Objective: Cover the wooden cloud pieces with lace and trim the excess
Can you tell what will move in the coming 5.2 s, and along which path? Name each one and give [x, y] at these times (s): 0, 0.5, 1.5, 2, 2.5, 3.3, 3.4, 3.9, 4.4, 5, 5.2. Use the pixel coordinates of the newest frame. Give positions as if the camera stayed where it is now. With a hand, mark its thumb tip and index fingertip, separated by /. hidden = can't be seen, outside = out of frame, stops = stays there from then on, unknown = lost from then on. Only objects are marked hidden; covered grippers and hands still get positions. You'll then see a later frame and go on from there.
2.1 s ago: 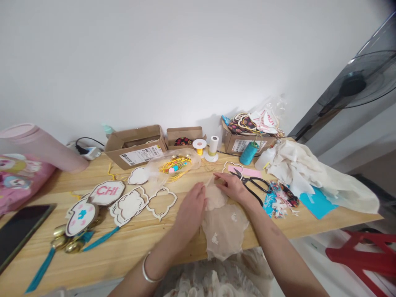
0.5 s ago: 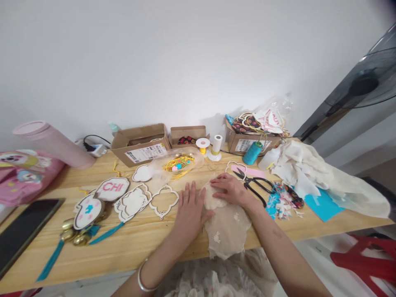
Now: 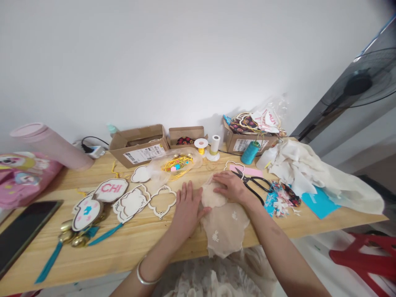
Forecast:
sheer cream lace fabric: [223, 223] [222, 218] [218, 218] [218, 216] [194, 229] [210, 216] [192, 205] [202, 207] [209, 224] [208, 220] [209, 216]
left hand: [207, 206]/[201, 190] [199, 188]/[196, 190] [203, 190]/[201, 193] [201, 184]/[199, 191] [194, 197]/[194, 199] [180, 208]/[175, 216] [174, 184]/[177, 190] [195, 185]/[195, 192] [209, 206]/[211, 197] [206, 196]/[206, 201] [206, 191]/[205, 197]
right hand: [215, 188]/[212, 179] [225, 176]/[224, 177] [226, 190]/[227, 194] [229, 191]/[230, 195] [217, 202]/[212, 195] [245, 184]/[239, 184] [228, 186]/[223, 188] [220, 182]/[219, 186] [226, 203]/[223, 208] [225, 195]/[223, 198] [224, 188]/[225, 190]

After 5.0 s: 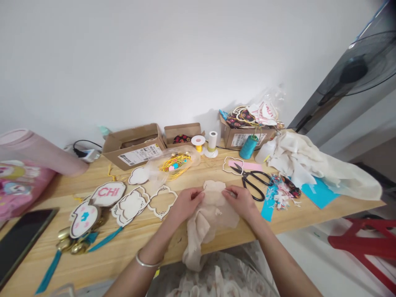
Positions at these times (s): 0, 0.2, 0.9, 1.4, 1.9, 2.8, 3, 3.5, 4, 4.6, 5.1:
black scissors: [251, 179] [251, 179] [251, 179] [251, 179] [251, 179] [251, 179] [251, 179] [248, 176] [247, 178] [255, 167] [262, 177]
thin wooden cloud outline frame: [233, 166] [233, 166] [233, 166] [233, 166] [233, 166] [233, 166] [233, 166] [233, 166] [233, 166] [239, 169] [236, 178]
left hand: [206, 193]/[207, 199] [205, 189]/[205, 194] [200, 184]/[200, 188] [196, 185]/[197, 189] [195, 186]/[195, 189] [213, 197]/[206, 201] [209, 196]/[207, 199] [204, 189]/[208, 191] [208, 184]/[210, 188] [207, 183]/[208, 186] [205, 186]/[206, 190]
right hand: [225, 191]/[223, 194] [224, 185]/[224, 187] [223, 178]/[222, 180] [224, 176]/[222, 176] [227, 180]/[222, 173] [215, 181]/[209, 168] [217, 204]/[211, 190] [247, 187]/[243, 179] [251, 183]/[252, 173] [254, 176]/[249, 172] [264, 180]/[257, 172]

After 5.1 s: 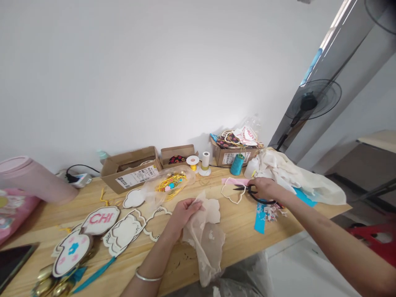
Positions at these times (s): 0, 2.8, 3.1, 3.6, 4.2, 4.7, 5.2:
sheer cream lace fabric: [205, 236] [200, 234] [200, 232] [204, 228] [205, 231] [208, 229] [210, 230]
black scissors: [252, 191] [231, 206] [232, 218] [235, 220] [233, 219] [242, 221] [245, 221]
left hand: [203, 203]/[204, 208] [197, 193]/[195, 198] [205, 195]/[196, 200] [210, 197]/[200, 199] [213, 201]/[204, 203] [218, 199]/[211, 200] [219, 197]/[215, 195]
right hand: [255, 195]/[248, 188] [223, 203]/[217, 202] [228, 219]/[217, 219] [229, 218]/[220, 219] [222, 218]/[221, 220] [236, 221]/[236, 223] [239, 219]/[234, 223]

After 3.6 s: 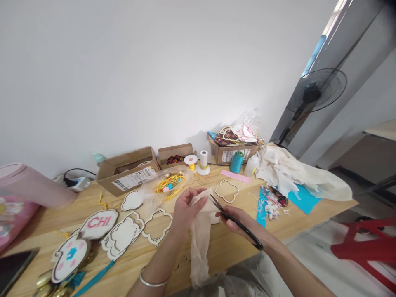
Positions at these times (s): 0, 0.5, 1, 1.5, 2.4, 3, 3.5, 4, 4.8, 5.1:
sheer cream lace fabric: [201, 231] [203, 233] [205, 232] [207, 232] [215, 232] [205, 239] [186, 223] [198, 229] [214, 238] [218, 235]
black scissors: [234, 220] [233, 219] [242, 220] [244, 221] [248, 206] [229, 196] [257, 192] [250, 194] stops
left hand: [206, 198]/[196, 200] [211, 202]/[202, 204] [215, 200]/[209, 200] [216, 198]/[213, 196] [226, 201]/[223, 199] [189, 211]/[186, 217] [171, 186]/[180, 189] unknown
right hand: [226, 221]/[218, 221] [219, 220]/[220, 221] [234, 222]/[235, 223] [236, 221]/[233, 224] [236, 211]/[235, 202] [221, 196]/[222, 187] [221, 217]/[218, 207] unknown

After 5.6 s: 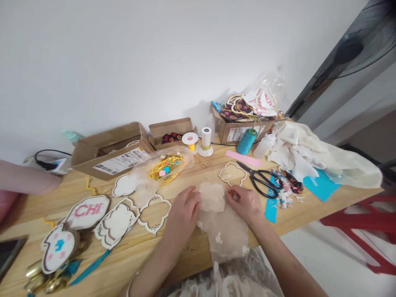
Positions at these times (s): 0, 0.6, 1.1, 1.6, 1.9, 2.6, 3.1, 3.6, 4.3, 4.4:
sheer cream lace fabric: [223, 224] [226, 227] [227, 230] [226, 232] [226, 229] [229, 233] [228, 230] [228, 229] [226, 228] [226, 226]
left hand: [200, 204]/[201, 194] [213, 214]/[212, 195] [213, 222]/[218, 207] [213, 215]/[207, 189] [211, 213]/[202, 185] [217, 217]/[213, 194] [218, 218]/[215, 194] [216, 214]/[208, 189] [203, 198]/[202, 200] [203, 197]/[203, 199]
right hand: [229, 193]/[229, 196] [230, 195]/[229, 196] [228, 195]/[225, 189] [221, 203]/[224, 191] [223, 203]/[224, 190] [224, 201]/[222, 191] [225, 201]/[223, 193] [232, 196]/[227, 191] [223, 197]/[221, 189] [220, 193]/[219, 184]

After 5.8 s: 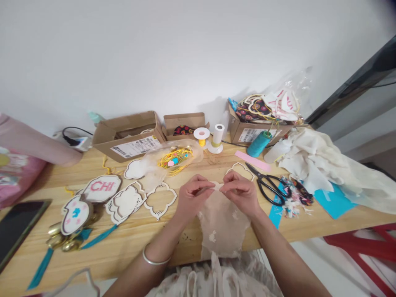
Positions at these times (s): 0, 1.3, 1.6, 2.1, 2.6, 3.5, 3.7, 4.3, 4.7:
sheer cream lace fabric: [222, 221] [215, 225] stops
black scissors: [265, 183] [263, 181] [263, 182] [281, 169] [275, 182] [260, 212] [260, 209] [260, 207] [259, 205]
left hand: [213, 189]/[216, 187] [218, 195]/[221, 197] [216, 195]/[219, 197] [216, 195]/[216, 194] [218, 193]/[217, 195] [226, 200]/[225, 194] [228, 200]/[226, 195] [226, 199]/[224, 199] [227, 200]/[224, 202]
right hand: [223, 189]/[220, 191] [262, 190]/[259, 182] [272, 189]/[272, 182] [280, 174]/[278, 160] unknown

